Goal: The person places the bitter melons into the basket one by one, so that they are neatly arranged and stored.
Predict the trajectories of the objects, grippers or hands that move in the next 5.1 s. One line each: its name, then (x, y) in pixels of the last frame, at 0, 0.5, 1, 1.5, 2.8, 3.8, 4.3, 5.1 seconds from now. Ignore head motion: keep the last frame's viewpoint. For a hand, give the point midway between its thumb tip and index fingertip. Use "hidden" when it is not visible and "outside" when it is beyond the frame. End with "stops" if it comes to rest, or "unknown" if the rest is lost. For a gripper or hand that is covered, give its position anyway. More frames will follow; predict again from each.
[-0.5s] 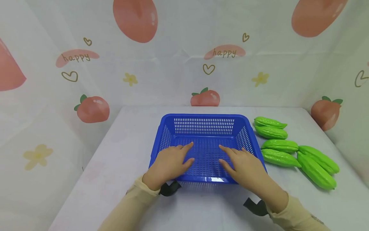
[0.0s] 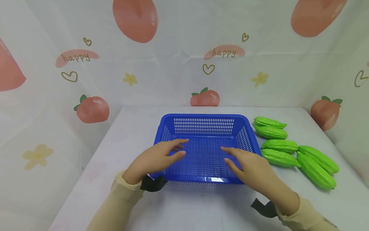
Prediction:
left hand: (186, 148) (166, 137) (151, 132) (141, 127) (152, 136) (155, 136) stops
right hand: (222, 155) (237, 148) (263, 138) (277, 136) (276, 147) (277, 149) (277, 151) (276, 155)

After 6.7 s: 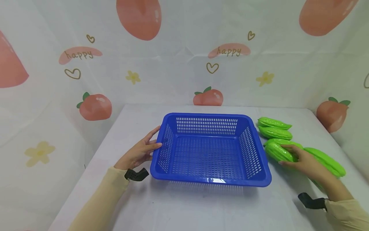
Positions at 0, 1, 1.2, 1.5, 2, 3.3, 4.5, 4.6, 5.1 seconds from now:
green bitter melon: (280, 153) (263, 129) (252, 128) (235, 127) (213, 128) (189, 144) (181, 143) (180, 143) (177, 144)
right hand: (280, 155) (265, 128) (252, 126) (234, 123) (210, 122) (188, 138) (181, 137) (180, 137) (177, 137)

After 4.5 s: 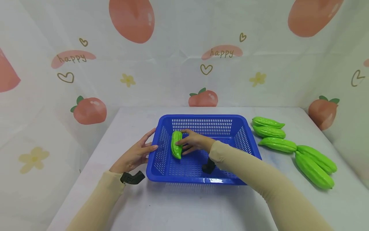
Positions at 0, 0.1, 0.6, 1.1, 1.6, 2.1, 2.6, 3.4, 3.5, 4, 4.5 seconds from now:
right hand: (176, 138) (176, 138) (173, 138) (173, 138) (172, 138) (173, 138) (182, 138) (208, 119) (214, 117) (250, 104) (290, 107)

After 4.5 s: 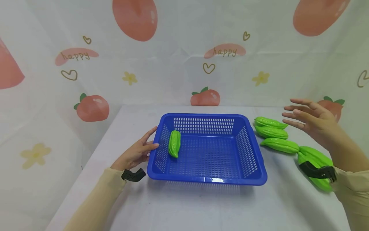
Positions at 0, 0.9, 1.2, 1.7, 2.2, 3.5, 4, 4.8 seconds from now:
right hand: (293, 107) (330, 141) (334, 153) (340, 166) (333, 175) (328, 175) unknown

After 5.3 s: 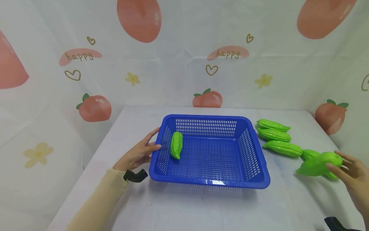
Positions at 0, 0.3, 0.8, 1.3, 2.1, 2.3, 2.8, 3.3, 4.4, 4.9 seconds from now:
green bitter melon: (319, 164) (314, 153) (297, 138) (287, 125) (234, 119) (226, 120) (213, 121) (202, 131) (191, 146) (188, 146)
right hand: (333, 160) (326, 148) (311, 131) (303, 117) (241, 102) (230, 102) (214, 104) (200, 116) (189, 132) (187, 133)

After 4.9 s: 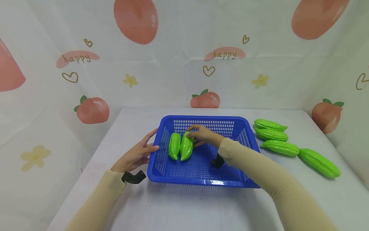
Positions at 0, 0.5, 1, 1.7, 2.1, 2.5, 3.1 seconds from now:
right hand: (185, 134) (184, 137) (183, 136) (184, 136) (184, 136) (188, 130) (215, 112)

